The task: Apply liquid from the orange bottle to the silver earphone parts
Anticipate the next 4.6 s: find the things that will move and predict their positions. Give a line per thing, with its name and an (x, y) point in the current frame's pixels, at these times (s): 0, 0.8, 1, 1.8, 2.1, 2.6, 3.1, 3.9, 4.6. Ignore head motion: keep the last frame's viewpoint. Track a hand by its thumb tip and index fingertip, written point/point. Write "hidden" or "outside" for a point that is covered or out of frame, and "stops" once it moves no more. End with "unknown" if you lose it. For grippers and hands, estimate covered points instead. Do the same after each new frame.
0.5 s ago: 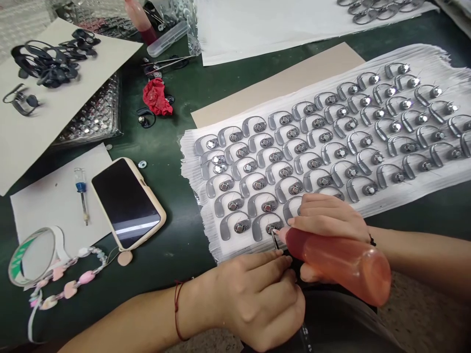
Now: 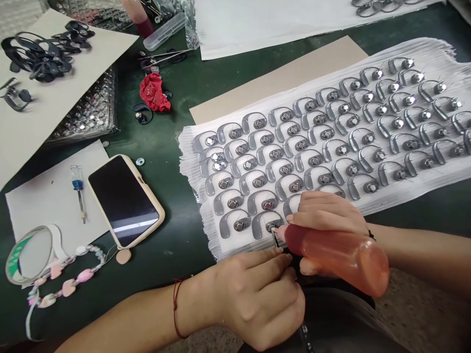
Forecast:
orange squeeze bottle: (336, 254) (345, 254) (345, 254) (351, 246) (353, 249) (350, 267) (344, 278) (353, 270) (355, 268)
black tweezers: (293, 290) (291, 290) (293, 292) (240, 261) (240, 246) (239, 244) (241, 248) (240, 253) (239, 256)
left hand: (295, 299)/(297, 294) (294, 298)/(297, 292) (293, 302)/(298, 296) (268, 244)/(272, 250) (268, 236)/(268, 241) (267, 235)/(269, 241) (271, 235)/(270, 243) stops
right hand: (302, 278)/(294, 230) (308, 275)/(301, 228) (309, 276)/(303, 228) (312, 261)/(311, 227) (311, 262)/(309, 226) (315, 291)/(302, 238) (304, 288)/(300, 244) (309, 279)/(306, 240) (312, 279)/(307, 240)

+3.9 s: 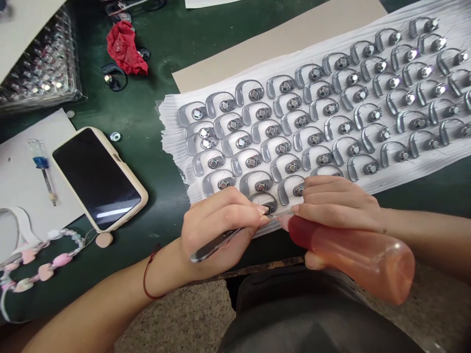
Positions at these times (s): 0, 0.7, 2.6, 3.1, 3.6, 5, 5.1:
orange squeeze bottle: (350, 252) (352, 250) hidden hidden (274, 254) (270, 246) (268, 246)
black tweezers: (227, 236) (226, 239) (256, 279) (236, 258) (235, 258) (238, 261) (238, 262)
left hand: (263, 220)/(262, 226) (262, 220)/(262, 228) (261, 293)/(263, 285) (234, 268)/(244, 269) (231, 276)/(245, 263) (242, 273)/(246, 264) (241, 273)/(246, 269)

